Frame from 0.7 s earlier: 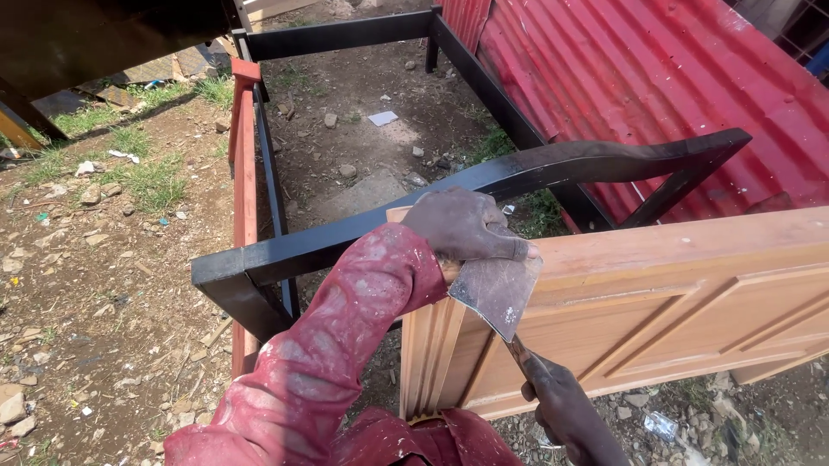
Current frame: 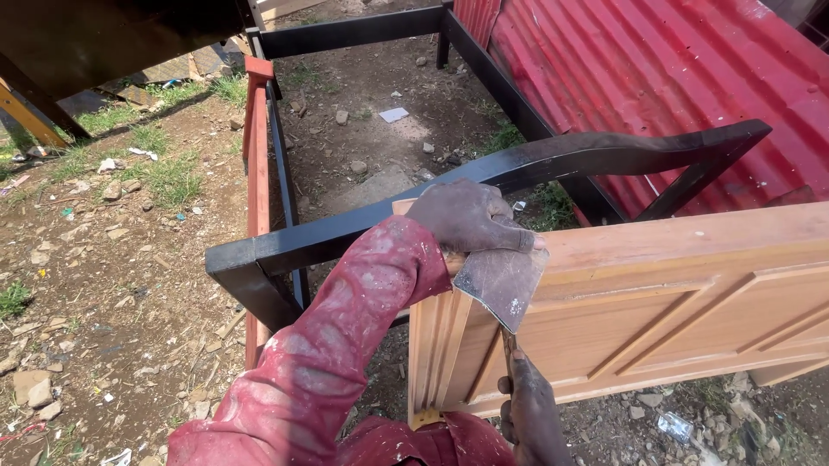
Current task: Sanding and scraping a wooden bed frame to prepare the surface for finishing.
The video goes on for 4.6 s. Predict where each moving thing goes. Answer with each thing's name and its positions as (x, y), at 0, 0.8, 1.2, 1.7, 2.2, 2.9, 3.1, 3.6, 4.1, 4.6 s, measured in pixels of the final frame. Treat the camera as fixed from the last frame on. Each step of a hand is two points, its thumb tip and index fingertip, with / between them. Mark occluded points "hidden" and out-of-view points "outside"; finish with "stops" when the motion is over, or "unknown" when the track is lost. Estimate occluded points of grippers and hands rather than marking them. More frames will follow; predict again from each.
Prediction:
narrow metal file: (510, 355) (510, 358) (535, 353) (509, 364) (505, 356) (503, 359) (506, 360) (508, 361) (507, 358) (504, 352)
right hand: (519, 352)/(502, 375) (522, 335)/(503, 348) (539, 339)/(543, 364) (518, 367)/(501, 384) (512, 360)/(498, 341) (515, 356)/(495, 343) (516, 367)/(498, 351) (516, 372)/(499, 348) (512, 369)/(496, 352) (508, 366)/(496, 353)

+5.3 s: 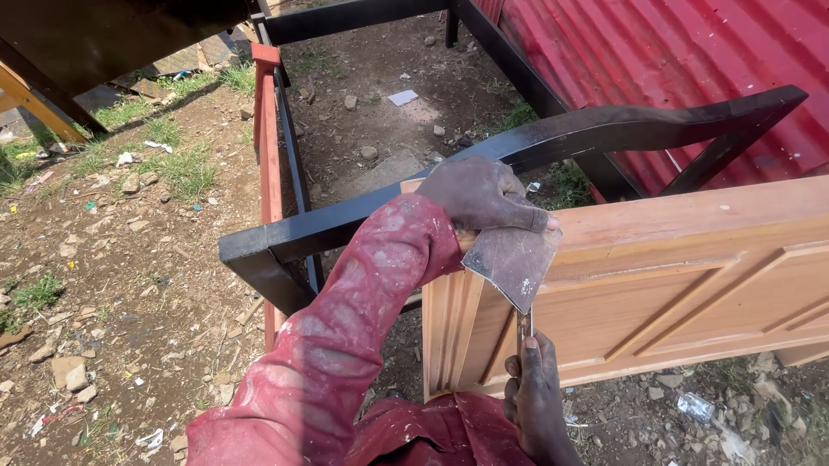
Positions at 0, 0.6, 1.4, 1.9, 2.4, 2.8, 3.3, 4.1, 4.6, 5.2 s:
left hand: (555, 225)/(489, 214) (552, 229)/(489, 218) (551, 225)/(489, 223) (538, 214)/(480, 213) (550, 226)/(491, 224) (553, 223)/(491, 216) (552, 225)/(498, 225) (548, 225)/(488, 222) (547, 229)/(486, 222) (553, 228)/(487, 217)
right hand: (530, 339)/(515, 331) (537, 353)/(520, 343) (523, 343)/(512, 338) (528, 326)/(515, 325) (528, 343)/(512, 345) (533, 351)/(518, 341) (536, 327)/(515, 340) (536, 347)/(516, 342) (528, 346)/(507, 352) (531, 347)/(509, 346)

